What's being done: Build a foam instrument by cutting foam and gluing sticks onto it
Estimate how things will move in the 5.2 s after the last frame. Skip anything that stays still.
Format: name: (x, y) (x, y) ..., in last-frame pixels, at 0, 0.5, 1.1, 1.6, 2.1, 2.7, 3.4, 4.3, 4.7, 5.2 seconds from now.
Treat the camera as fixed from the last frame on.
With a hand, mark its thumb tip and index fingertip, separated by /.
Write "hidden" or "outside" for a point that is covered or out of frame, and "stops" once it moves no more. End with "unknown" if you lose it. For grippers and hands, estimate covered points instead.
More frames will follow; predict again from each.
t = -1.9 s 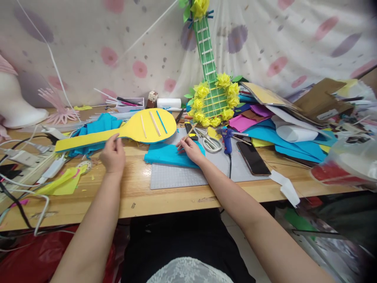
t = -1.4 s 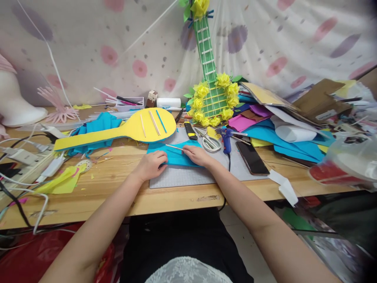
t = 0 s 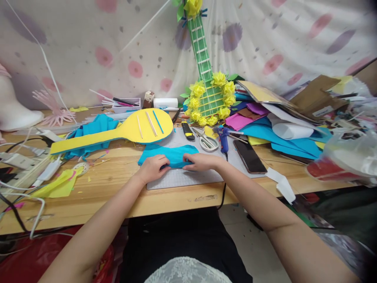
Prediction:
blue foam sheet: (171, 156) (174, 158) (168, 158) (168, 158) (168, 158) (170, 157) (164, 153) (168, 156) stops
thin wooden stick: (182, 154) (183, 142) (193, 133) hidden hidden (177, 134) stops
pale wooden stick: (151, 123) (151, 123) (151, 123) (151, 123) (150, 119) (179, 167) (173, 157) (170, 152) (170, 157) (168, 155)
blue hot glue gun: (223, 137) (223, 137) (223, 137) (223, 137) (223, 137) (223, 137) (223, 137) (224, 135) (232, 128) (230, 129)
left hand: (170, 167)/(169, 166) (157, 152)/(158, 143) (120, 133)/(118, 124) (124, 136)/(124, 127) (142, 146)/(145, 145) (172, 171)/(168, 166) (162, 161)/(161, 160) (168, 141)/(166, 143) (170, 148)/(169, 148) (167, 146)/(167, 147)
right hand: (185, 169)/(185, 165) (188, 148)/(191, 149) (189, 138)/(189, 141) (163, 125)/(165, 125) (153, 128)/(156, 129) (196, 168)/(196, 168) (184, 158)/(180, 155) (217, 140)/(223, 141) (224, 129)/(227, 131) (223, 135)/(225, 138)

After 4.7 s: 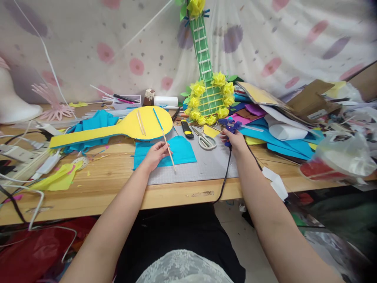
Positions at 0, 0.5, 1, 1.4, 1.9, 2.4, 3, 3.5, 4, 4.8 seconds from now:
pale wooden stick: (170, 154) (167, 151) (166, 149) (162, 147) (163, 147) (167, 139) (158, 140) stops
blue hot glue gun: (230, 127) (228, 129) (228, 114) (191, 140) (199, 129) (198, 124) (189, 137) (185, 142) stops
left hand: (169, 145)/(168, 145) (167, 143)/(167, 144) (166, 142)/(166, 143) (160, 138)/(160, 140) (162, 138)/(161, 140) (167, 133)/(165, 134) (158, 134)/(157, 136) stops
right hand: (223, 128)/(225, 130) (221, 134)/(223, 137) (220, 118)/(221, 124) (191, 145)/(194, 151) (197, 130)/(195, 133) (196, 124)/(196, 127) (189, 142)/(191, 148) (185, 147)/(189, 152) stops

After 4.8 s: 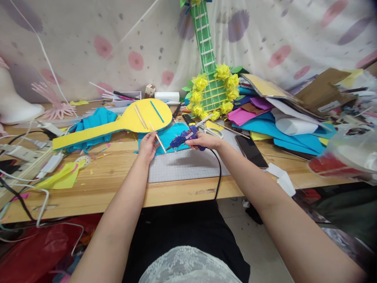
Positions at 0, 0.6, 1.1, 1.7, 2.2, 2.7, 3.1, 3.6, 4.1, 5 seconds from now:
blue hot glue gun: (186, 138) (184, 136) (182, 135) (183, 133) (183, 132) (185, 131) (183, 131) (183, 130) (185, 129) (188, 126)
left hand: (157, 131)/(156, 134) (158, 131)/(157, 134) (160, 132)/(158, 135) (163, 134)/(162, 136) (164, 135)/(163, 137) (164, 136)/(162, 139) (164, 136)/(163, 138) stops
right hand: (185, 143)/(192, 148) (183, 141)/(191, 146) (182, 141)/(190, 146) (181, 139)/(190, 144) (182, 138)/(191, 142) (183, 136)/(187, 142) (181, 138)/(188, 142) (181, 136)/(188, 141) (182, 135)/(189, 139) (183, 132)/(191, 136)

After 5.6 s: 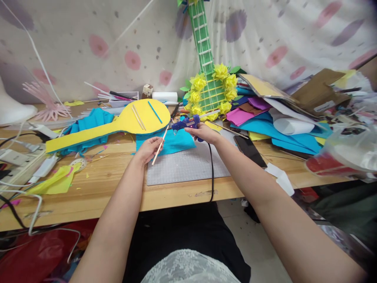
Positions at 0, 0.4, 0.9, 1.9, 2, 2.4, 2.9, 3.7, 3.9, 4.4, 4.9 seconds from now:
pale wooden stick: (160, 145) (161, 145) (161, 146) (161, 146) (161, 146) (161, 146) (161, 145) (160, 145) (160, 144) (170, 138) (178, 141)
blue hot glue gun: (188, 123) (191, 122) (192, 121) (194, 124) (194, 124) (191, 127) (233, 121) (228, 128) (230, 129) stops
left hand: (165, 139)/(163, 143) (165, 139)/(163, 143) (165, 140)/(163, 144) (165, 140)/(164, 143) (165, 140)/(164, 143) (165, 140)/(164, 143) (165, 139)/(164, 142) (165, 139)/(163, 142) (164, 138)/(163, 142) (179, 136)/(175, 136) (181, 142)/(178, 142)
right hand: (185, 129)/(191, 132) (186, 127)/(192, 130) (187, 126)/(194, 130) (189, 130)/(194, 134) (189, 130)/(195, 134) (187, 134)/(192, 138) (224, 122)/(225, 128) (221, 131)/(227, 134) (225, 139)/(235, 136) (199, 132)/(198, 133) (197, 149)/(195, 149)

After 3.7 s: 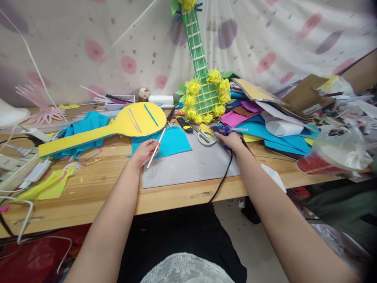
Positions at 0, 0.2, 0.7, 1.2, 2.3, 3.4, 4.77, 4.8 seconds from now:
pale wooden stick: (156, 148) (156, 147) (166, 141) (174, 143) (179, 149) (181, 152) (175, 153) (175, 153)
left hand: (160, 141)/(159, 144) (160, 141)/(159, 144) (174, 139)/(170, 138) (176, 145)/(174, 144) (180, 151)/(178, 151) (181, 154)/(180, 153) (164, 150)/(163, 150) (163, 150)/(162, 151)
right hand: (215, 133)/(222, 137) (220, 141)/(229, 138) (194, 135)/(193, 135) (192, 151)/(191, 151) (195, 140)/(189, 138) (190, 140)/(186, 141) (193, 148)/(191, 148) (194, 147)/(191, 148)

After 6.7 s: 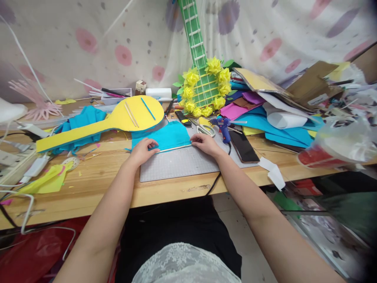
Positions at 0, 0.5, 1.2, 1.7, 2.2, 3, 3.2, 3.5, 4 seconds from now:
blue foam sheet: (162, 138) (161, 137) (160, 137) (160, 137) (160, 137) (159, 137) (158, 138) (155, 145) (155, 145)
pale wooden stick: (173, 149) (174, 148) (173, 148) (174, 148) (174, 148) (180, 146) stops
left hand: (159, 150)/(158, 146) (170, 153)/(168, 149) (171, 152)/(168, 148) (170, 150)/(168, 151) (169, 149)/(167, 148) (181, 147)/(183, 146) (180, 147)/(180, 146) stops

